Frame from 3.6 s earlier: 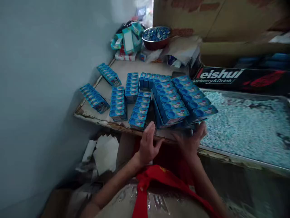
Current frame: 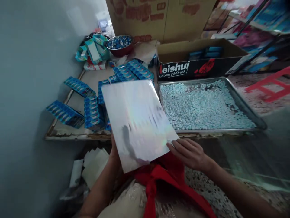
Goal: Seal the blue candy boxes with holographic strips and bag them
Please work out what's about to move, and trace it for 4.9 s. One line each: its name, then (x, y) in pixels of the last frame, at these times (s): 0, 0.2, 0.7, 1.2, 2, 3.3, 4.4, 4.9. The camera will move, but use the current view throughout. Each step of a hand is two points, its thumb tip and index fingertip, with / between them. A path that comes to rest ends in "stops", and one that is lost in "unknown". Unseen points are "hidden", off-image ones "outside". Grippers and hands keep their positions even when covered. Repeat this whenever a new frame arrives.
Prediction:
holographic sticker sheet: (138, 123) (150, 135) (151, 129) (150, 127) (170, 130) (169, 134) (162, 138) (161, 139)
left hand: (129, 128)/(133, 126) (127, 125)/(135, 123) (139, 126)/(135, 122) (139, 125)/(135, 124) (159, 108)/(156, 102) (179, 111)/(177, 108) (170, 111)/(168, 113) (164, 116)/(165, 115)
right hand: (175, 152)/(162, 150) (180, 161)/(171, 158) (174, 156)/(169, 152) (175, 147)/(170, 142) (181, 101)/(181, 95) (189, 108)/(189, 110) (173, 112)/(172, 114) (171, 114)/(170, 117)

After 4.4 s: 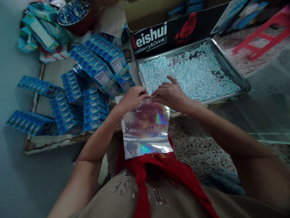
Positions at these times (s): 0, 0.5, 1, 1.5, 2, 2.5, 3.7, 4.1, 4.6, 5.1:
holographic sticker sheet: (146, 127) (146, 129) (146, 125) (147, 122) (147, 123) (147, 123) (147, 122) (148, 122) (154, 114) (180, 101)
left hand: (149, 96)/(147, 99) (145, 102)/(145, 101) (147, 94)/(147, 94) (141, 92)/(137, 94) (141, 96)/(138, 97) (142, 97)/(142, 96) (133, 94)/(131, 95) (132, 91)/(130, 92) (139, 79)/(132, 82) (143, 73)/(144, 76)
right hand: (153, 97)/(153, 99) (152, 100)/(152, 102) (152, 92)/(151, 95) (149, 90)/(148, 93) (147, 95)/(146, 98) (148, 94)/(146, 98) (141, 92)/(140, 95) (141, 90)/(138, 93) (167, 89)/(164, 84) (165, 66)/(164, 62)

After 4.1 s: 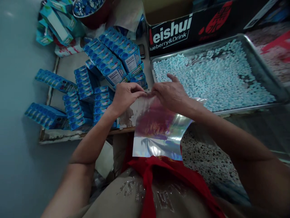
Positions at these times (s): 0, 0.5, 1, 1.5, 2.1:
holographic sticker sheet: (160, 127) (169, 120) (197, 107) (192, 110) (182, 119)
left hand: (146, 93)/(143, 94) (155, 80)/(148, 82) (158, 73)/(159, 76) (155, 75)/(156, 77) (156, 81)/(157, 81)
right hand: (156, 92)/(152, 95) (186, 94)/(183, 88) (185, 65)/(184, 61) (159, 80)/(155, 78) (162, 99)/(164, 104)

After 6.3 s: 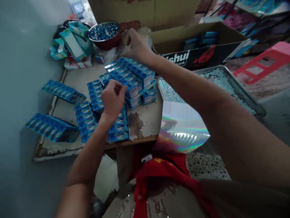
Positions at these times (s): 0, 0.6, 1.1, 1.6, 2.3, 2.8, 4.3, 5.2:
holographic strip: hidden hidden hidden hidden (167, 119) (153, 99) (116, 76) hidden
holographic strip: hidden hidden hidden hidden hidden (170, 106) (131, 76) (121, 74)
left hand: (126, 87)/(123, 90) (170, 102)/(170, 103) (167, 101)/(166, 104) (162, 104)/(160, 108) (160, 104)/(159, 108) (144, 88)/(149, 100) (113, 80)/(109, 80) (116, 79)/(114, 85)
right hand: (126, 57)/(128, 51) (181, 103)/(175, 101) (172, 106)/(165, 101) (167, 117)/(161, 108) (168, 118)/(171, 121) (156, 94)/(163, 97) (119, 76)/(125, 70) (113, 67)/(120, 63)

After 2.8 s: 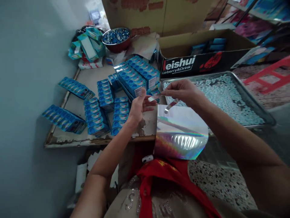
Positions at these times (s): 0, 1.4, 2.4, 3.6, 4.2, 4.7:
holographic strip: (154, 97) (122, 75) hidden (124, 72) stops
holographic strip: (171, 106) (135, 76) (125, 74) (127, 77) stops
left hand: (147, 87)/(151, 99) (120, 79)/(116, 79) (122, 77)/(120, 83) unknown
right hand: (157, 93)/(164, 97) (126, 76)/(131, 71) (121, 67)/(127, 64) (132, 72)/(132, 69) (182, 108)/(180, 104) (176, 108)/(173, 102)

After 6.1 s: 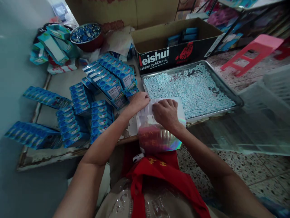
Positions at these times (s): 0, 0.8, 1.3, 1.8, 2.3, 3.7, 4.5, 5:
holographic sticker sheet: (160, 125) (148, 125) stops
holographic strip: hidden (136, 89) (122, 96) (122, 94) (128, 94) (103, 88) (101, 87) (100, 87)
holographic strip: hidden (145, 94) (137, 95) (130, 95) hidden (118, 87) (111, 86) (101, 92)
left hand: (148, 100)/(149, 102) (126, 90)/(131, 95) (124, 98)/(122, 100) (122, 95)/(125, 98) (129, 98)/(129, 101) (103, 91)/(98, 95) (93, 86)/(103, 96) (97, 95)/(92, 100)
right hand: (154, 108)/(153, 107) (135, 89)/(139, 88) (121, 95)/(126, 95) (126, 85)/(130, 85) (127, 84)/(131, 84) (106, 86)/(110, 82) (98, 77)/(103, 74) (105, 88)/(105, 79)

